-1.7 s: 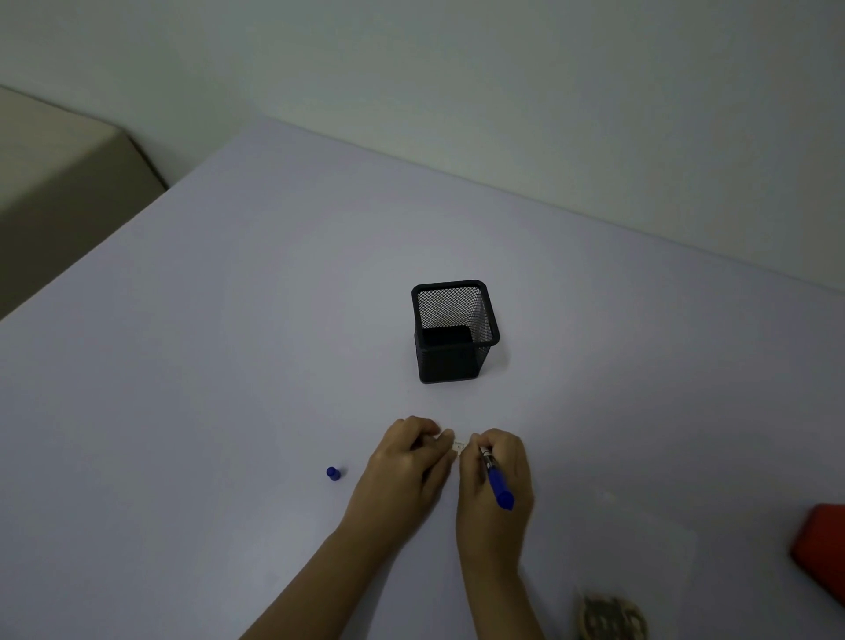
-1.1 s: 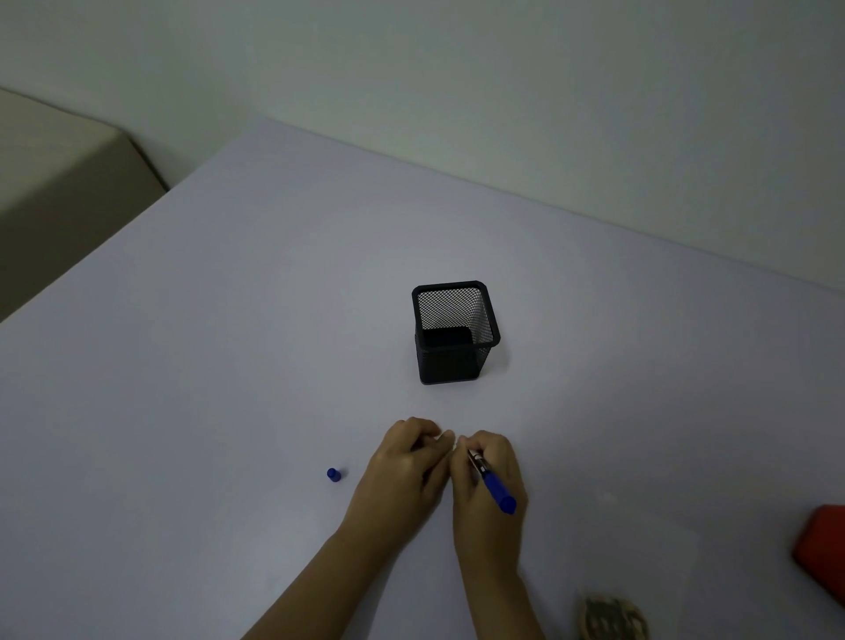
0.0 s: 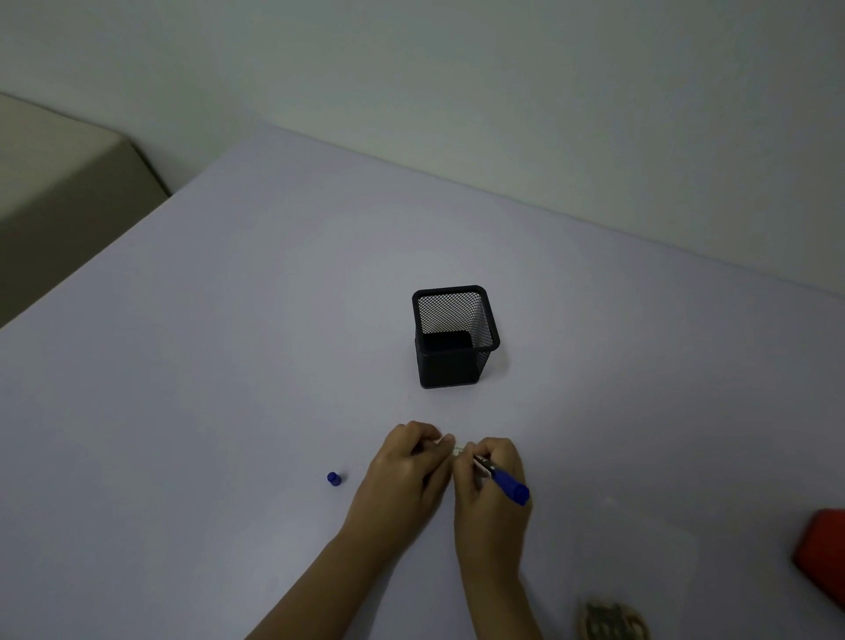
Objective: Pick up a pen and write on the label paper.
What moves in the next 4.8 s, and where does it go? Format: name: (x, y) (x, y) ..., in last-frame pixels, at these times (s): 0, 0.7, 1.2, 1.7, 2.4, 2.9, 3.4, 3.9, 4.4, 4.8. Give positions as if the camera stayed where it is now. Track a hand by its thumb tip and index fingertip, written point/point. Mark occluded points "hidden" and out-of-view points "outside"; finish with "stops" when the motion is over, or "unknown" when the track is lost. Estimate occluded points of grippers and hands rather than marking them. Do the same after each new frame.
blue marker pen: (492, 472) (587, 472) (545, 471) (536, 475) (541, 488) (545, 485) (539, 472) (519, 443) (514, 297) (458, 314)
small blue pen cap: (334, 479) (334, 479) (344, 483) (353, 487) (418, 458) (421, 455) (443, 457) (441, 449) (437, 343) hidden
left hand: (455, 458)/(456, 444) (451, 448)/(449, 424) (333, 528)/(339, 486) (363, 481)/(364, 464) (400, 439)/(409, 417) (416, 455)/(429, 439) (444, 453)/(450, 443) (434, 431)/(448, 442) (450, 341)/(448, 318) (444, 351)/(422, 279)
right hand: (467, 453)/(469, 473) (558, 441)/(517, 429) (519, 443)/(505, 444) (505, 449)/(494, 455) (520, 486)/(484, 465) (514, 478)/(489, 463) (573, 476)/(498, 453) (498, 421)/(481, 419) (555, 275)/(528, 269) (466, 290)/(468, 284)

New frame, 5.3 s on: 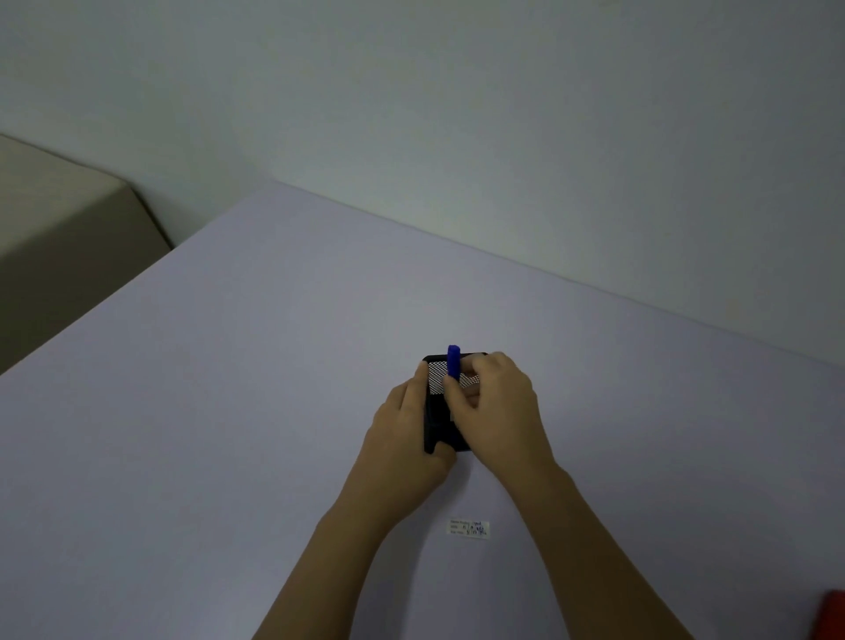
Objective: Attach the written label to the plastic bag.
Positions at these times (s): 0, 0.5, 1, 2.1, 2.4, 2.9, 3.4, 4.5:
small white written label: (469, 528) (469, 528) (469, 528) (474, 540) (500, 526) (510, 524) (487, 554) outside
white label backing strip: hidden hidden hidden hidden hidden (503, 516) (488, 552) (468, 556)
left hand: (451, 429)/(432, 352) (443, 429)/(431, 353) (415, 442)/(408, 380) (454, 533)/(460, 538) (478, 521)/(483, 519) (504, 540)/(493, 530) (476, 569)/(470, 561) outside
right hand: (443, 369)/(451, 362) (462, 359)/(470, 329) (537, 407)/(552, 377) (482, 535)/(482, 545) (510, 534)/(510, 526) (514, 539)/(510, 516) (481, 557)/(468, 541) outside

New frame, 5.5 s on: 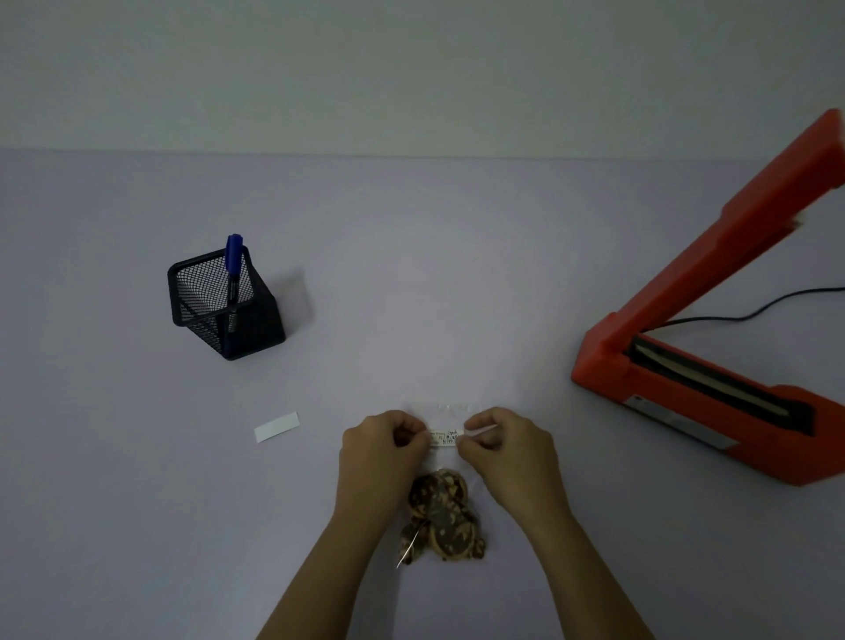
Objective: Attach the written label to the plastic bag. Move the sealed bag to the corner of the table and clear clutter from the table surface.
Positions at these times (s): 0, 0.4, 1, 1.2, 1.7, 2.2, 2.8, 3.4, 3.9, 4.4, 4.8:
small white written label: (442, 438) (446, 440) (443, 440) (441, 440) (442, 440) (441, 439) (448, 433) (456, 389) (436, 208) (430, 173) (434, 167)
clear plastic bag of dried slices: (442, 487) (442, 487) (442, 487) (442, 487) (442, 487) (442, 487) (442, 487) (455, 431) (433, 241) (428, 195) (433, 191)
left hand: (424, 427)/(430, 428) (426, 430)/(432, 434) (421, 438)/(420, 421) (428, 461)/(435, 445) (413, 471)/(423, 445) (411, 482)/(422, 443) (377, 451)/(389, 412) (436, 465)/(406, 423) (419, 244)/(385, 227) (416, 190)/(394, 186) (420, 186)/(405, 192)
right hand: (461, 439)/(464, 430) (461, 445)/(463, 429) (483, 448)/(467, 431) (481, 457)/(456, 433) (482, 452)/(459, 432) (485, 461)/(453, 430) (491, 454)/(498, 407) (464, 495)/(487, 430) (444, 268)/(464, 235) (420, 211)/(455, 192) (427, 206)/(464, 186)

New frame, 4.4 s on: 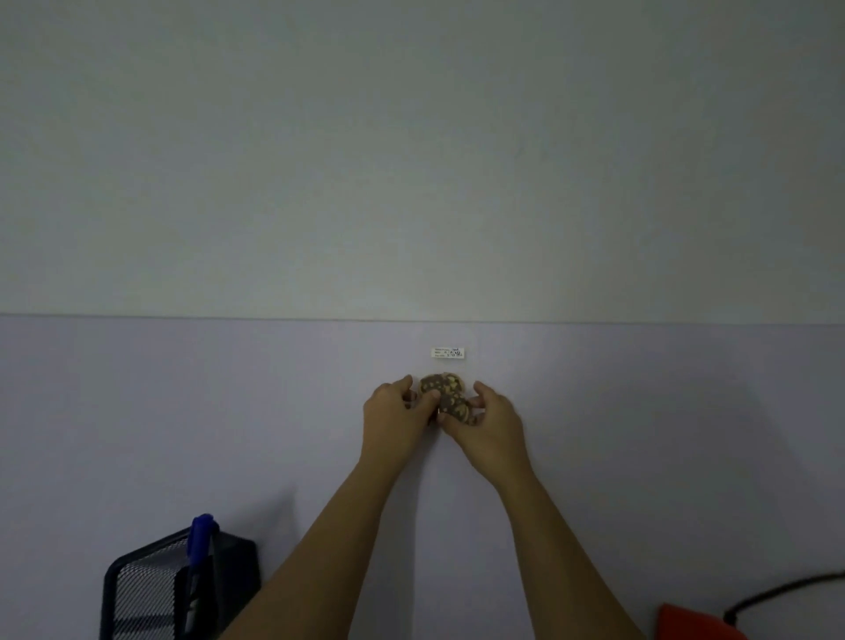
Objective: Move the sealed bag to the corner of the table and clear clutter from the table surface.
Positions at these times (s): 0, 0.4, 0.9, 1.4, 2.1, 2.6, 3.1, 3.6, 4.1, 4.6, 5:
blue marker pen: (195, 585) (195, 585) (195, 585) (195, 585) (346, 361) (379, 320) (370, 327) stops
black mesh pen holder: (181, 591) (181, 591) (181, 591) (192, 581) (342, 375) (374, 333) (364, 338) stops
left hand: (434, 387)/(406, 370) (438, 385)/(419, 380) (295, 558)/(244, 493) (237, 607)/(96, 575) (365, 364)/(292, 331) (400, 322)/(334, 290) (336, 396)/(292, 367) outside outside outside outside
right hand: (438, 414)/(478, 378) (447, 410)/(488, 374) (386, 581)/(412, 503) outside/(334, 621) (398, 525)/(427, 456) (401, 518)/(430, 456) (403, 524)/(430, 463) outside outside outside outside

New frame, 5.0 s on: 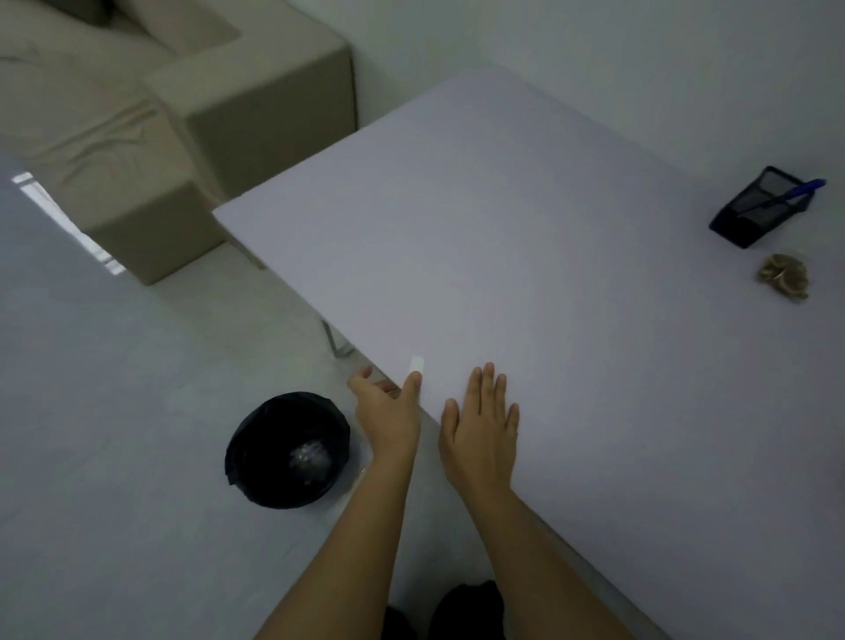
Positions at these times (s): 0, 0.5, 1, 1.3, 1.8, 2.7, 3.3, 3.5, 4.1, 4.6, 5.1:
white label backing strip: (416, 367) (278, 394) (284, 447) (294, 450) (310, 455) hidden hidden hidden hidden hidden hidden
left hand: (415, 372)/(374, 366) (269, 401)/(275, 401) (279, 450)/(281, 452) (293, 451)/(295, 453) (276, 471)/(284, 473) (296, 319)/(302, 303) outside outside outside outside outside
right hand: (457, 400)/(484, 365) (303, 432)/(313, 391) (322, 430)/(339, 403) (339, 435)/(343, 411) (330, 437)/(342, 410) (397, 303)/(442, 257) outside outside outside outside outside

